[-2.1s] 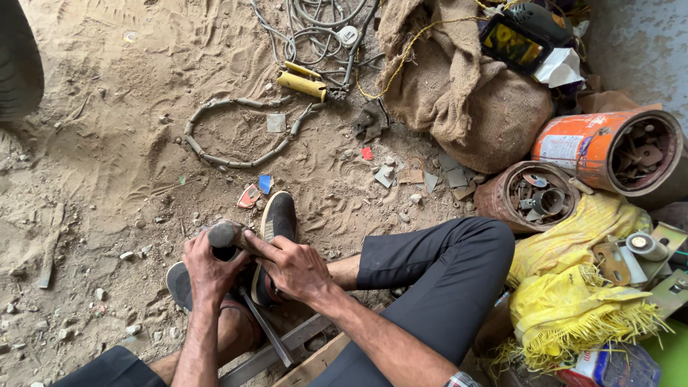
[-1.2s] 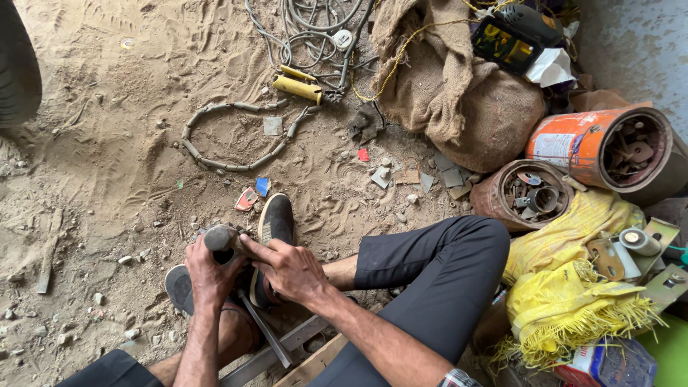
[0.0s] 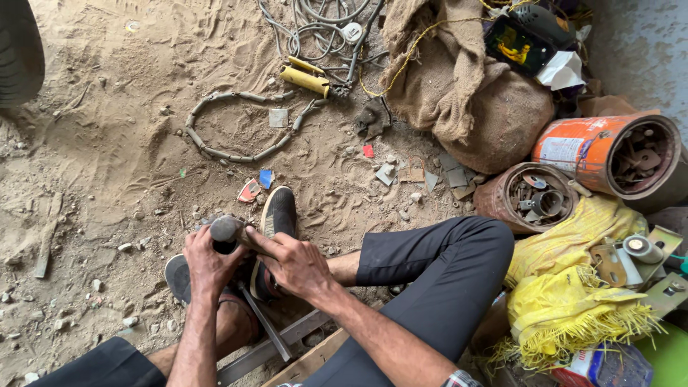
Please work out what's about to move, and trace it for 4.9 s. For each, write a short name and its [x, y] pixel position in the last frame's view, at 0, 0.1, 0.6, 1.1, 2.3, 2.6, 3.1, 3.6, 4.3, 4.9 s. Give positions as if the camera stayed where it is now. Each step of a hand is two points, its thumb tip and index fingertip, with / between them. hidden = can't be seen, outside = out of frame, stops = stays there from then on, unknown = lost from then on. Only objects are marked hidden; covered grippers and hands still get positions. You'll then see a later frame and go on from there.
hammer with wooden handle: [234, 233] [235, 231] [235, 233] [234, 233] [230, 237] [230, 235] [241, 227] [264, 212] [250, 219] [242, 224]
left hand: [248, 247]/[228, 226] [248, 247]/[230, 227] [246, 246]/[228, 225] [246, 242]/[222, 223] [248, 244]/[228, 225] [247, 242]/[230, 227] [249, 242]/[225, 226] [238, 226]/[233, 235] [247, 240]/[231, 221] [247, 239]/[234, 219]
right hand: [264, 260]/[249, 226] [264, 259]/[248, 225] [263, 258]/[249, 226] [262, 259]/[248, 228] [259, 262]/[244, 231] [258, 261]/[243, 229] [266, 252]/[254, 220] [277, 240]/[274, 207] [267, 247]/[262, 214] [264, 249]/[254, 217]

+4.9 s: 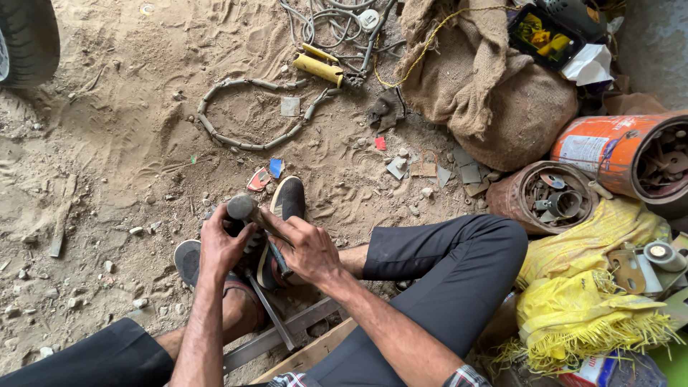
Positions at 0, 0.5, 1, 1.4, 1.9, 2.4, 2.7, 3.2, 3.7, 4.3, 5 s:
left hand: [255, 227]/[243, 208] [254, 228]/[237, 203] [256, 228]/[237, 203] [256, 229]/[238, 204] [256, 230]/[241, 205] [258, 228]/[246, 207] [255, 224]/[247, 211] [257, 224]/[244, 211] [253, 231]/[233, 212] [256, 227]/[227, 206] [255, 228]/[226, 205]

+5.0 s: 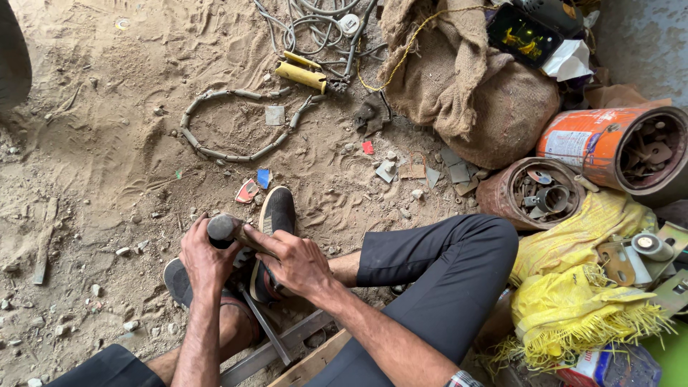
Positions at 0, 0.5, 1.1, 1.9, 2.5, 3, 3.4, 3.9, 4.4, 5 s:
hammer with wooden handle: [232, 230] [232, 229] [233, 229] [227, 234] [226, 235] [228, 231] [232, 227] [240, 219] stops
right hand: [259, 259]/[246, 225] [258, 258]/[246, 224] [259, 257]/[246, 224] [253, 261]/[240, 229] [252, 262]/[240, 230] [253, 259]/[241, 225] [256, 256]/[246, 222] [260, 248]/[253, 214] stops

